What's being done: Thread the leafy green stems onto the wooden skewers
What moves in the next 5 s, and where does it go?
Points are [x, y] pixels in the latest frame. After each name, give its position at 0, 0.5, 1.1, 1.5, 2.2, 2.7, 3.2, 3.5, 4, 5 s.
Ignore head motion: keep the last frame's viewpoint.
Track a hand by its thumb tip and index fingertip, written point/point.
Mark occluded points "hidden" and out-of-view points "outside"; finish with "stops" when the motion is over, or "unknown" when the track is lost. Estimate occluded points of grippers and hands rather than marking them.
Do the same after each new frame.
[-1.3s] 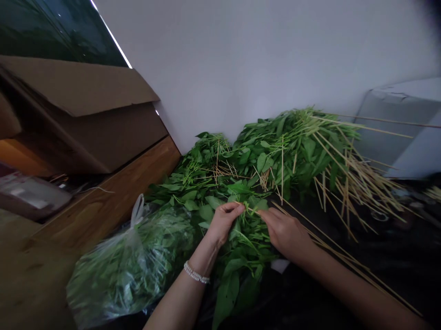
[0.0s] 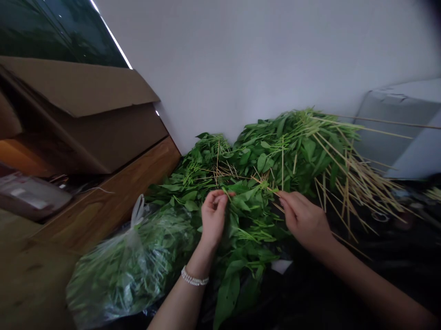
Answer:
wooden skewer with threaded greens: [271, 190] [257, 205] [257, 206] [257, 206] [257, 209] [257, 210] [266, 191] [269, 188] [264, 192] [258, 202]
leafy green stem: [229, 198] [233, 199] [235, 199] [235, 199] [239, 202] [243, 204] [239, 187] [244, 182] [238, 190] hidden
leafy green stem: hidden hidden hidden hidden hidden hidden hidden hidden [259, 228] [231, 202]
left hand: [227, 195]/[226, 193] [234, 199]/[232, 194] [235, 199]/[234, 196] [234, 199]/[235, 197] [239, 202]/[239, 201] [246, 206]/[244, 206] [235, 200]/[226, 190] [260, 221]/[263, 219] [263, 231]/[264, 228] [232, 197]/[231, 194]
right hand: [283, 202]/[275, 193] [275, 215]/[263, 207] [275, 216]/[262, 208] [275, 217]/[262, 208] [275, 217]/[261, 210] [275, 218]/[260, 212] [281, 203]/[273, 197] [283, 200]/[276, 194] [279, 204]/[272, 198] [273, 212]/[265, 206]

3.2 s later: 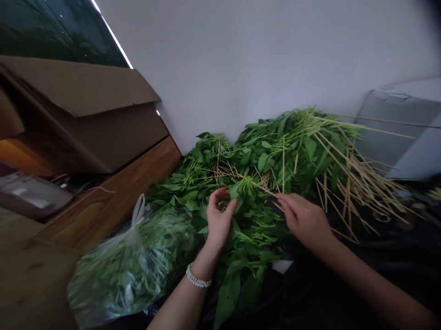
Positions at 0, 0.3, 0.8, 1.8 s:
wooden skewer with threaded greens: [266, 191] [269, 188] [264, 192] [259, 202]
leafy green stem: hidden hidden [260, 228] [232, 202]
left hand: [236, 199]/[226, 190] [260, 221]/[263, 219] [263, 231]/[264, 228] [232, 196]/[232, 194]
right hand: [281, 203]/[274, 197] [284, 200]/[276, 194] [280, 204]/[272, 197] [274, 211]/[265, 206]

